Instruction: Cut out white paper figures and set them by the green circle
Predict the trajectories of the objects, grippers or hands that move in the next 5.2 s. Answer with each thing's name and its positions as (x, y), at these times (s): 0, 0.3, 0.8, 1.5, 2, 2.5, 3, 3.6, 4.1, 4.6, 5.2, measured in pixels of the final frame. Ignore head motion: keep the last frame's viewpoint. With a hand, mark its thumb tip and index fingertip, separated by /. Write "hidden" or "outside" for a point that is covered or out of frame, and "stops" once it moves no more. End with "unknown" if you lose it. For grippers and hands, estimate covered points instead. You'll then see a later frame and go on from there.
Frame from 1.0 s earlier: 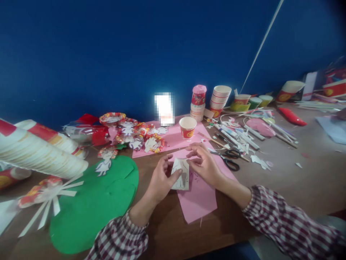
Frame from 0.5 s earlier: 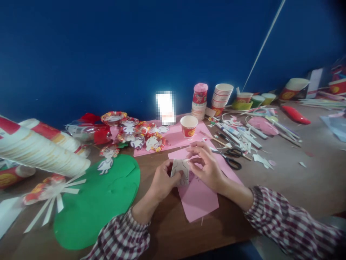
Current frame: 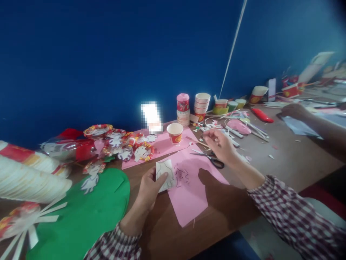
white paper card with drawn outline: (165, 175) (165, 175) (162, 173) (161, 173) (161, 173) (162, 161) (162, 162) (163, 162) (168, 161) stops
black-handled scissors: (209, 157) (207, 154) (209, 156) (216, 165) (179, 168) (179, 161) (180, 164) (178, 161) (179, 160) (180, 160) (182, 156)
left hand: (169, 172)/(166, 166) (168, 172)/(165, 165) (165, 171)/(164, 166) (164, 170)/(163, 165) (163, 169)/(162, 165) (165, 158)/(162, 156) (165, 158)/(161, 157) (164, 160)/(163, 157) (170, 166)/(169, 159) (167, 162)/(170, 158) (167, 162)/(168, 158)
right hand: (205, 138)/(204, 136) (211, 154)/(209, 156) (219, 160)/(214, 158) (219, 163)/(212, 159) (179, 179)/(175, 170) (177, 168)/(175, 161) (178, 169)/(176, 165) (177, 169)/(176, 165) (177, 168)/(175, 163) (177, 168)/(175, 162) (180, 162)/(178, 156)

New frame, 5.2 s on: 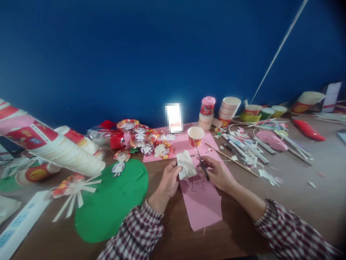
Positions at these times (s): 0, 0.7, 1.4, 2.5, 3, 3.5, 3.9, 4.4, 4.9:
white paper card with drawn outline: (186, 165) (183, 165) (181, 182) (176, 185) (176, 184) (183, 184) stops
black-handled scissors: (202, 162) (209, 159) (205, 167) hidden (208, 167) stops
white paper figure cutout: hidden hidden hidden hidden (186, 163) (201, 180) (196, 184) (201, 179) (193, 182)
left hand: (185, 166)/(186, 162) (178, 161)/(181, 161) (177, 178)/(180, 180) (167, 182)/(170, 181) (174, 185)/(176, 180) (183, 184)/(185, 181) (185, 184)/(187, 181) stops
right hand: (198, 168)/(196, 162) (210, 165)/(212, 163) (210, 169)/(210, 168) (157, 145)/(157, 147) (192, 163)/(194, 165) (207, 182)/(212, 183) (203, 185)/(208, 186) (207, 182)/(211, 182) (201, 184)/(206, 185)

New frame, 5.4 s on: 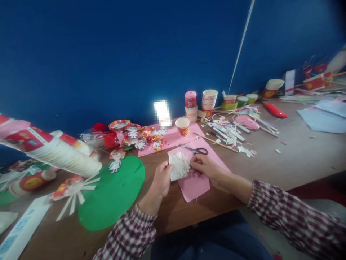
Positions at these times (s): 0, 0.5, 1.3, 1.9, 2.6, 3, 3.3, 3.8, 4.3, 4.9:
white paper card with drawn outline: (177, 169) (178, 168) (185, 171) stops
white paper figure cutout: (182, 163) (187, 158) (181, 161) (183, 159) (182, 161) stops
left hand: (178, 164)/(180, 162) (177, 164)/(179, 159) (177, 164)/(180, 163) (179, 161)/(181, 159) (179, 165)/(180, 162) (177, 164)/(178, 162) (179, 167)/(179, 164) (180, 169)/(181, 166) stops
right hand: (189, 163)/(192, 165) (194, 159)/(196, 159) (188, 162)/(188, 162) (188, 156)/(186, 156) (187, 158)/(184, 158) (189, 156)/(185, 156) (191, 154)/(189, 155) (189, 158)/(187, 160) (187, 161)/(188, 162) (187, 162)/(186, 163)

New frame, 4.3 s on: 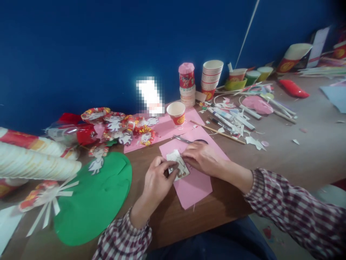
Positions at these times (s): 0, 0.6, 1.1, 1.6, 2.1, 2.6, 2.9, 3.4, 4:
right hand: (183, 159)/(183, 160) (183, 160)/(182, 160) (183, 160)/(182, 160) (183, 160)/(182, 160) (184, 160)/(183, 161) (183, 160)/(182, 159) (181, 167)/(178, 161) (183, 163)/(180, 161) (182, 163)/(181, 162)

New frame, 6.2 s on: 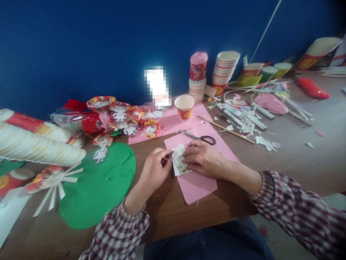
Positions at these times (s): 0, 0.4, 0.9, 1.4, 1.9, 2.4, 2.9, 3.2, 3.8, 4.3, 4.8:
left hand: (171, 157)/(175, 153) (172, 157)/(174, 154) (171, 157)/(174, 154) (173, 158)/(175, 155) (175, 158)/(177, 154) (178, 162)/(181, 156) (180, 163)/(182, 157) (179, 164)/(183, 157) (180, 163)/(183, 161) stops
right hand: (187, 165)/(185, 166) (187, 164)/(185, 166) (187, 165)/(185, 165) (187, 165)/(185, 166) (187, 165)/(183, 165) (187, 166)/(182, 165) (187, 166)/(182, 164) (186, 165)/(184, 161) (197, 144)/(194, 141) (223, 140)/(219, 138) (229, 130)/(226, 130)

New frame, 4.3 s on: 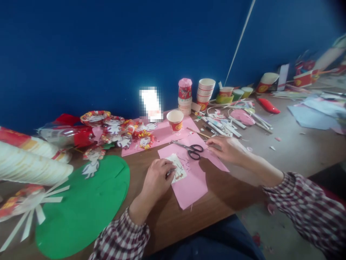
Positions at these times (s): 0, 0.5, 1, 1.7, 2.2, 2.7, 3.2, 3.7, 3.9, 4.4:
slim pen with dark tip: hidden (218, 131) (218, 131) (217, 130) (198, 141) (180, 150) (179, 152) stops
right hand: (209, 147)/(206, 146) (213, 139)/(211, 139) (223, 131)/(220, 133) (217, 133)/(214, 130) (194, 141)/(197, 139) (180, 157)/(181, 159) (178, 159)/(178, 161) stops

